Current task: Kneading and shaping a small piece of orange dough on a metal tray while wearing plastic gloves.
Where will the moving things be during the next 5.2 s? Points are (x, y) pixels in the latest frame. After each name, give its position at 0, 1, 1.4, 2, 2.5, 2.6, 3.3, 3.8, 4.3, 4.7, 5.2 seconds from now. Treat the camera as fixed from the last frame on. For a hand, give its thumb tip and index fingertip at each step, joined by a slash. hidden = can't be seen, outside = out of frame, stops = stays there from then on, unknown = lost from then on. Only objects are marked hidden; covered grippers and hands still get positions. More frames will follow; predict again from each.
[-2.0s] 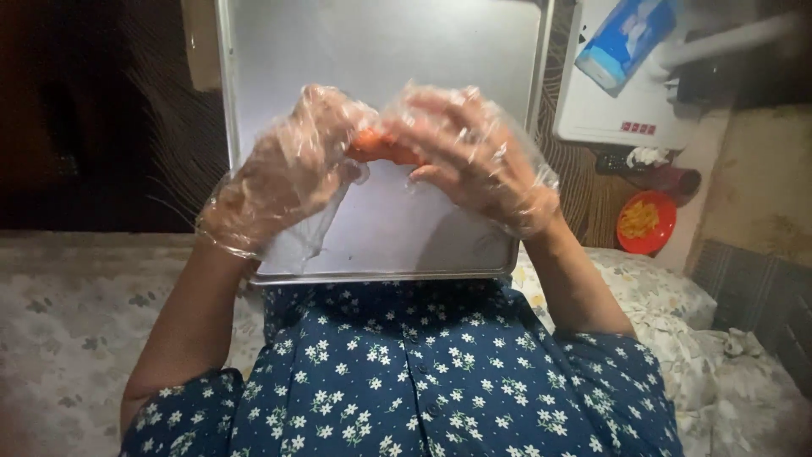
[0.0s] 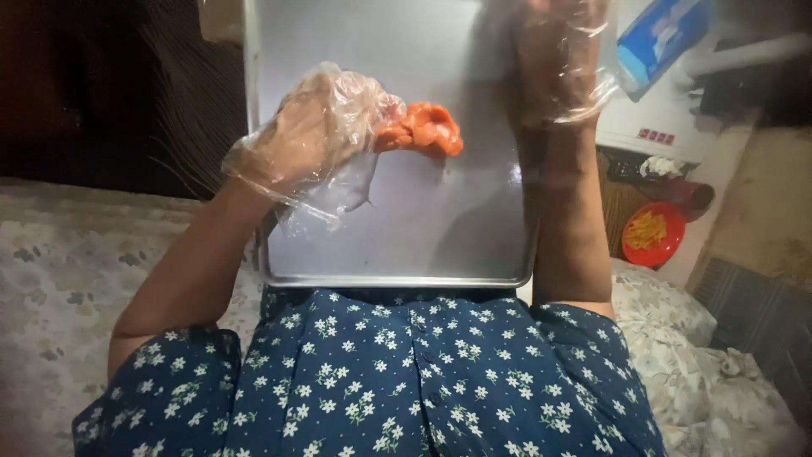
orange dough: (416, 131) (431, 112) (433, 101) (427, 88) (430, 99) (424, 92) (420, 102) (396, 111) (419, 116) stops
left hand: (304, 101)/(346, 96) (353, 58)/(412, 71) (420, 122)/(421, 95) (398, 109)/(398, 81) (378, 79)/(394, 67) (390, 138)/(393, 37) (391, 103)/(405, 71) (373, 134)/(363, 50) (408, 94)/(394, 86) (409, 134)/(397, 84) (407, 95)/(419, 58)
right hand: (612, 19)/(568, 9) (454, 125)/(441, 81) (516, 126)/(498, 95) (434, 114)/(429, 51) (433, 107)/(459, 103) (431, 136)/(464, 80) (457, 107)/(446, 91) (441, 137)/(447, 58) (434, 87)/(419, 72) (456, 107)/(458, 96) (452, 95)/(431, 66)

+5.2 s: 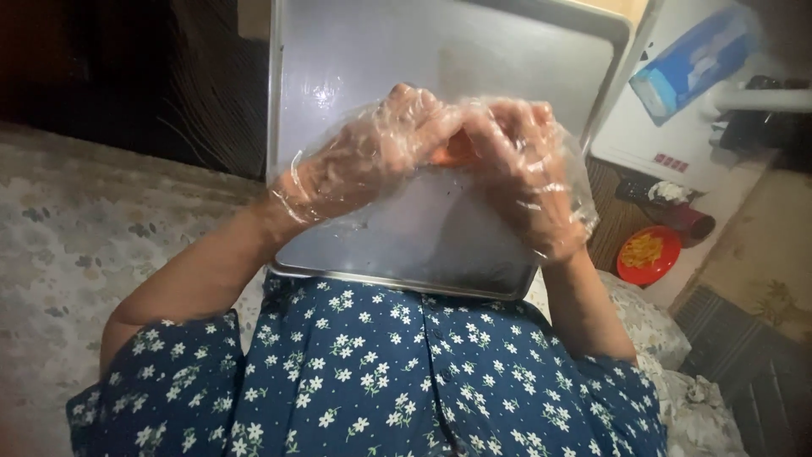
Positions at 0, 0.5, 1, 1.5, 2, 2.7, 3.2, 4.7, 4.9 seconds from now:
orange dough: (448, 151) (446, 140) (447, 145) (452, 136) (459, 152) (451, 142) (454, 153) (446, 125) (454, 124)
left hand: (438, 134)/(457, 105) (438, 141)/(431, 136) (406, 153)/(423, 130) (420, 116)/(432, 117) (409, 163)/(410, 93) (443, 135)/(433, 135) (449, 144)/(437, 135) (414, 126)/(431, 98) (414, 113)/(439, 88)
right hand: (482, 138)/(467, 111) (439, 147)/(460, 145) (503, 145)/(455, 144) (477, 129)/(483, 131) (491, 163)/(503, 127) (456, 132)/(465, 138) (467, 166)/(474, 108) (475, 138)/(455, 100) (473, 125)/(456, 119)

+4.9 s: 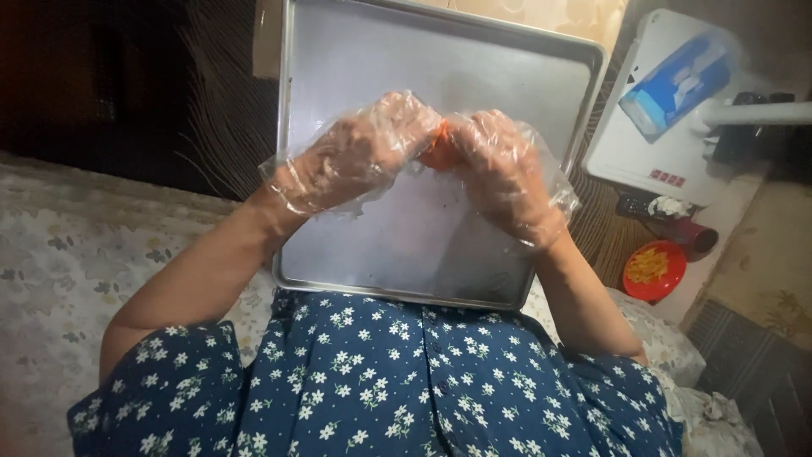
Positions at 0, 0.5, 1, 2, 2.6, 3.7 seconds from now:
orange dough: (440, 146) (451, 164) (426, 143) (431, 128) (433, 144) (426, 152)
left hand: (403, 138)/(424, 114) (423, 158)/(398, 158) (395, 147)/(418, 116) (401, 152)/(414, 91) (417, 135)/(407, 146) (400, 143)/(399, 156)
right hand: (457, 146)/(441, 141) (463, 169)/(467, 152) (455, 151)/(443, 124) (442, 173)/(452, 110) (442, 141)/(450, 143) (442, 152)/(443, 148)

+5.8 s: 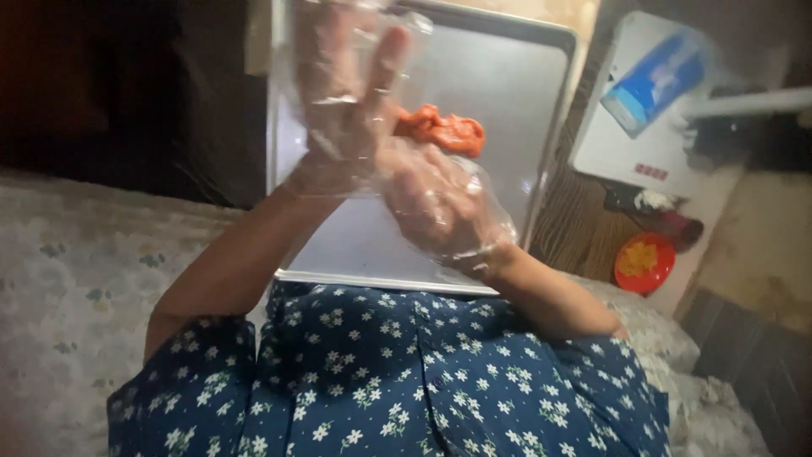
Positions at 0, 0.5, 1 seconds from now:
left hand: (399, 46)/(360, 10) (316, 60)/(340, 23) (336, 118)/(324, 159)
right hand: (391, 193)/(396, 166) (332, 225)/(332, 179) (252, 189)/(208, 163)

